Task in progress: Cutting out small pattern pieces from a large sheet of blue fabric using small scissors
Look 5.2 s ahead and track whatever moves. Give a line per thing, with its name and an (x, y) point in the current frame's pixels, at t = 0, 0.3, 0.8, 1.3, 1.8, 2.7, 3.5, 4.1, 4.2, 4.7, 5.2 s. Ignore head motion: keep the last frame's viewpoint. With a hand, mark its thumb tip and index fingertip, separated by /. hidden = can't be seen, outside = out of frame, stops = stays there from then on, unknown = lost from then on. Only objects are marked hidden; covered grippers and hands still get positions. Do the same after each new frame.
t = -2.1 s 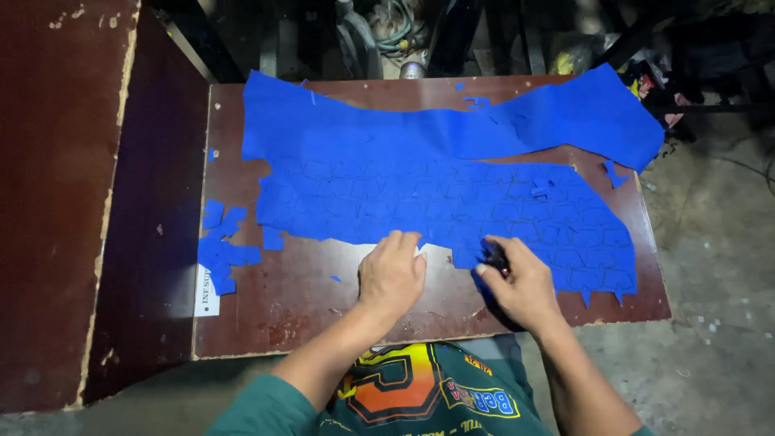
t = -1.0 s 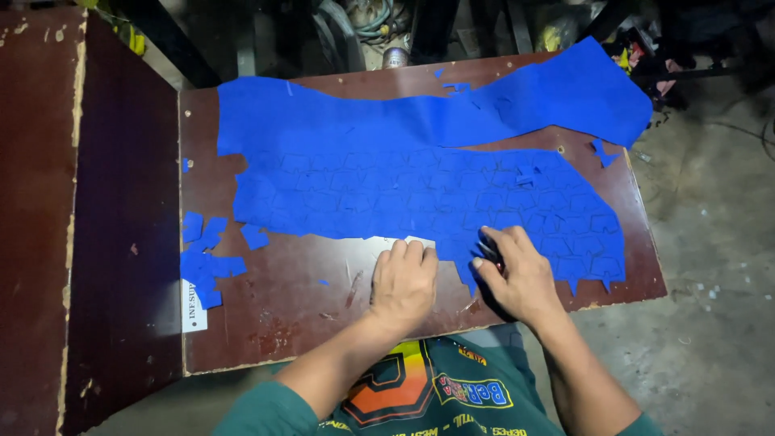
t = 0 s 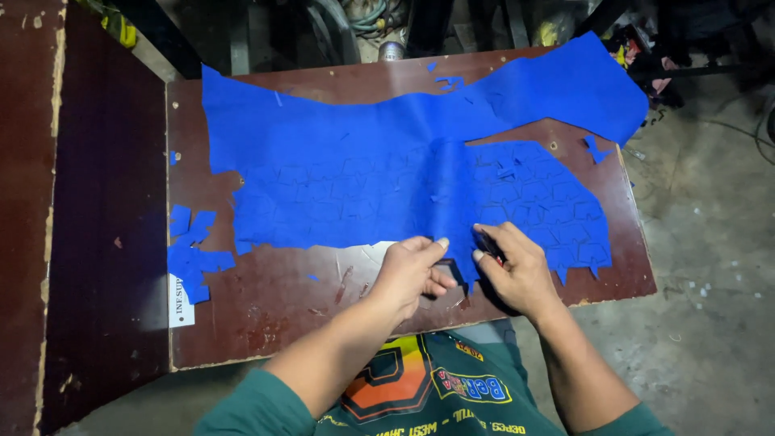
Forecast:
small red-handled scissors: (487, 245) (494, 240) (523, 234) (517, 274) (493, 300) (493, 291) (492, 288) stops
left hand: (445, 241)/(443, 248) (452, 241)/(450, 245) (449, 240)/(447, 249) (452, 257)/(450, 263) (475, 252)/(468, 255) (476, 256)/(473, 264) (479, 249)/(477, 263) (476, 250)/(474, 264) (476, 252)/(474, 264) (474, 254)/(473, 265) (474, 257)/(471, 266)
right hand: (475, 251)/(472, 228) (486, 242)/(480, 222) (524, 234)/(519, 214) (525, 261)/(509, 243) (488, 272)/(470, 271) (493, 272)/(476, 291) (491, 275)/(473, 282) (490, 271)/(474, 278) (489, 272)/(473, 279) (490, 271)/(473, 279) (490, 269)/(474, 285)

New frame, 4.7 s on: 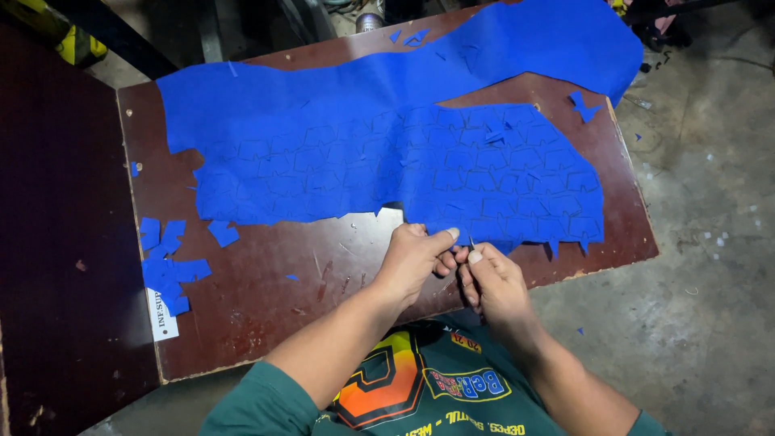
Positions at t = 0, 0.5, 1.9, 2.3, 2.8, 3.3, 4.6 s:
large blue fabric sheet: (406, 120) (405, 121) (400, 126) (401, 127) (400, 127) (398, 127) (395, 137)
small red-handled scissors: (475, 266) (475, 267) (473, 265) (472, 265) (471, 266) (466, 255) (437, 276)
left hand: (454, 236)/(454, 247) (454, 239)/(452, 248) (458, 242)/(451, 256) (456, 247)/(449, 259) (456, 247)/(449, 260) (427, 248)/(424, 249) (389, 251)/(391, 254)
right hand: (471, 252)/(454, 262) (471, 250)/(455, 269) (469, 250)/(458, 271) (467, 250)/(457, 272) (470, 253)/(459, 273) (469, 252)/(457, 241) (427, 260)/(412, 267)

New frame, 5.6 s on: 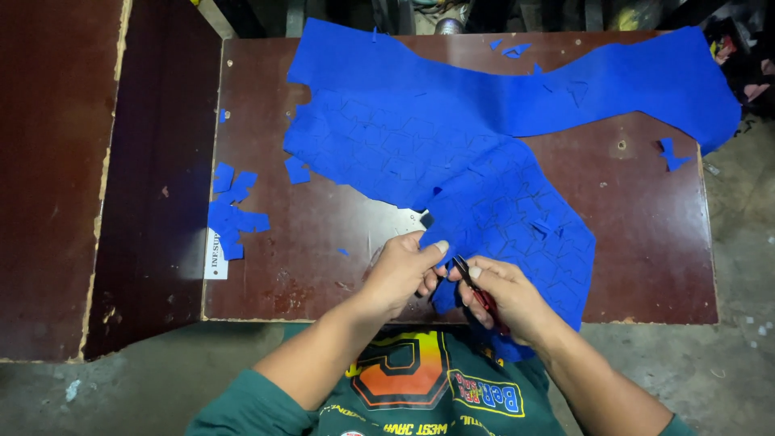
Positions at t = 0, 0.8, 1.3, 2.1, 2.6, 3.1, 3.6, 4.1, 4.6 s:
small red-handled scissors: (476, 289) (476, 286) (468, 280) (462, 273) stops

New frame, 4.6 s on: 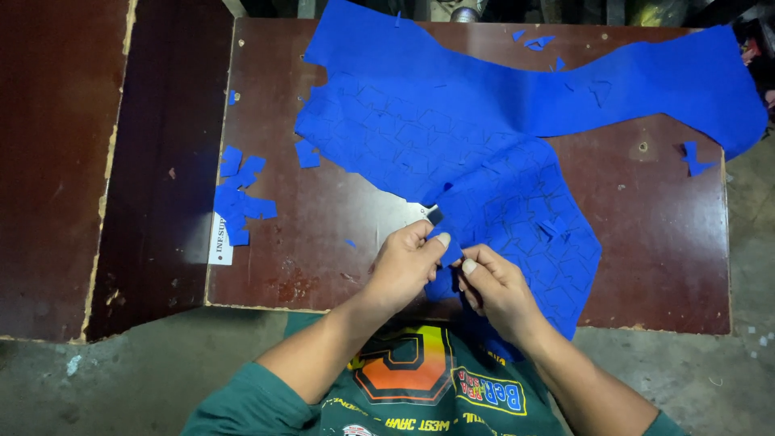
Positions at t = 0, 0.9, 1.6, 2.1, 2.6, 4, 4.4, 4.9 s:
small red-handled scissors: (467, 271) (465, 265) (464, 261) (463, 259) (470, 266) (461, 252) (459, 251) (475, 256)
left hand: (444, 237)/(444, 255) (447, 243)/(444, 262) (449, 244)/(444, 263) (450, 244)/(443, 264) (445, 249)/(443, 264) (439, 256)/(439, 268) (441, 261)/(441, 271) (433, 244)/(435, 252)
right hand: (465, 263)/(451, 267) (463, 256)/(453, 275) (460, 251)/(450, 263) (461, 251)/(450, 261) (471, 258)/(452, 260) (456, 248)/(461, 271) (456, 250)/(463, 270) (476, 255)/(462, 251)

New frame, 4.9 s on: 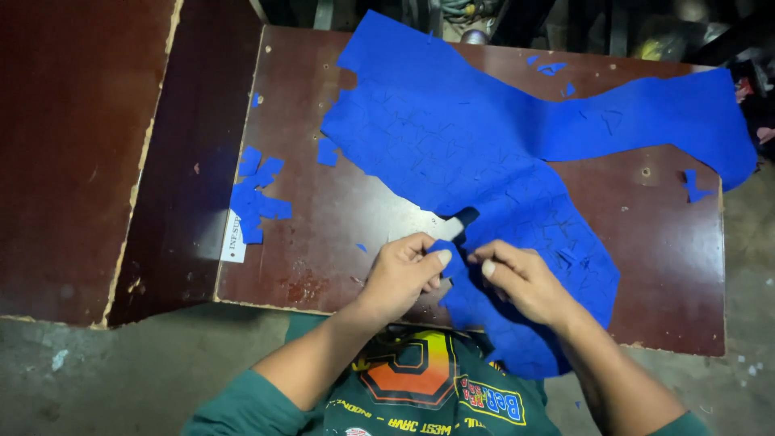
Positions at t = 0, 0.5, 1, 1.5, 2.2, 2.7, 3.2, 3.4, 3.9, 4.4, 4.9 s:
large blue fabric sheet: (509, 163) (509, 159) (504, 160) (516, 188) (476, 166) stops
small red-handled scissors: (484, 269) (532, 223) (522, 227) (551, 251) (544, 360) (538, 350) (533, 340) (531, 337) (512, 225) (492, 228) (487, 226)
small blue fabric piece: (443, 253) (441, 197) (454, 201) hidden hidden hidden hidden hidden (462, 206) stops
left hand: (445, 255)/(446, 262) (442, 195)/(445, 192) (462, 203)/(458, 212) (602, 139)/(595, 144) (611, 136)/(602, 122) (556, 113)/(553, 114) (522, 143)/(521, 143) (493, 174)/(488, 171) (459, 214)/(463, 205) stops
right hand: (486, 267)/(472, 263) (522, 237)/(526, 212) (515, 239)/(516, 213) (479, 255)/(480, 242) (531, 345)/(498, 330) unknown

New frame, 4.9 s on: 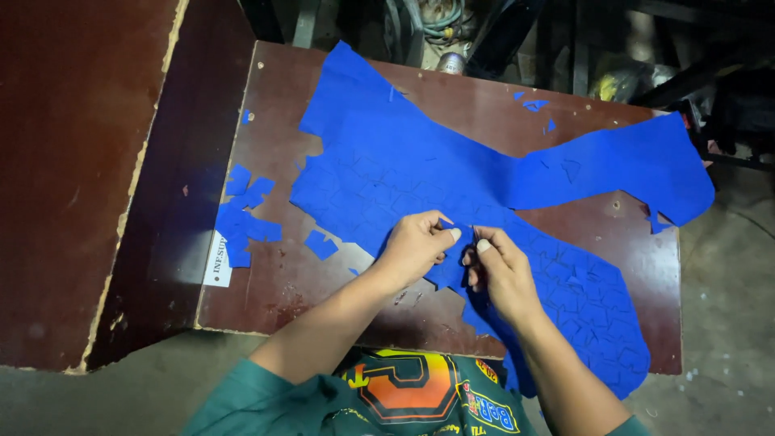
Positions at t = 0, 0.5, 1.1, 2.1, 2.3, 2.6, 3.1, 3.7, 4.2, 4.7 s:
small red-handled scissors: (477, 251) (474, 258) (474, 258) (473, 257) (474, 257) (474, 257) (475, 256) (497, 250) (476, 273) (476, 273)
left hand: (451, 235)/(456, 229) (451, 233)/(454, 232) (453, 236)/(457, 239) (456, 237)/(458, 242) (456, 242)/(458, 245) (457, 244)/(460, 248) (458, 249)/(463, 248) (468, 254)/(456, 242) (450, 241)/(451, 245) (451, 246)/(451, 248)
right hand: (482, 245)/(466, 231) (476, 252)/(459, 252) (475, 250)/(462, 255) (474, 250)/(461, 255) (474, 251)/(462, 256) (475, 250)/(463, 256) (479, 250)/(465, 253) (482, 235)/(489, 228) (478, 265)/(463, 254) (478, 266)/(459, 260)

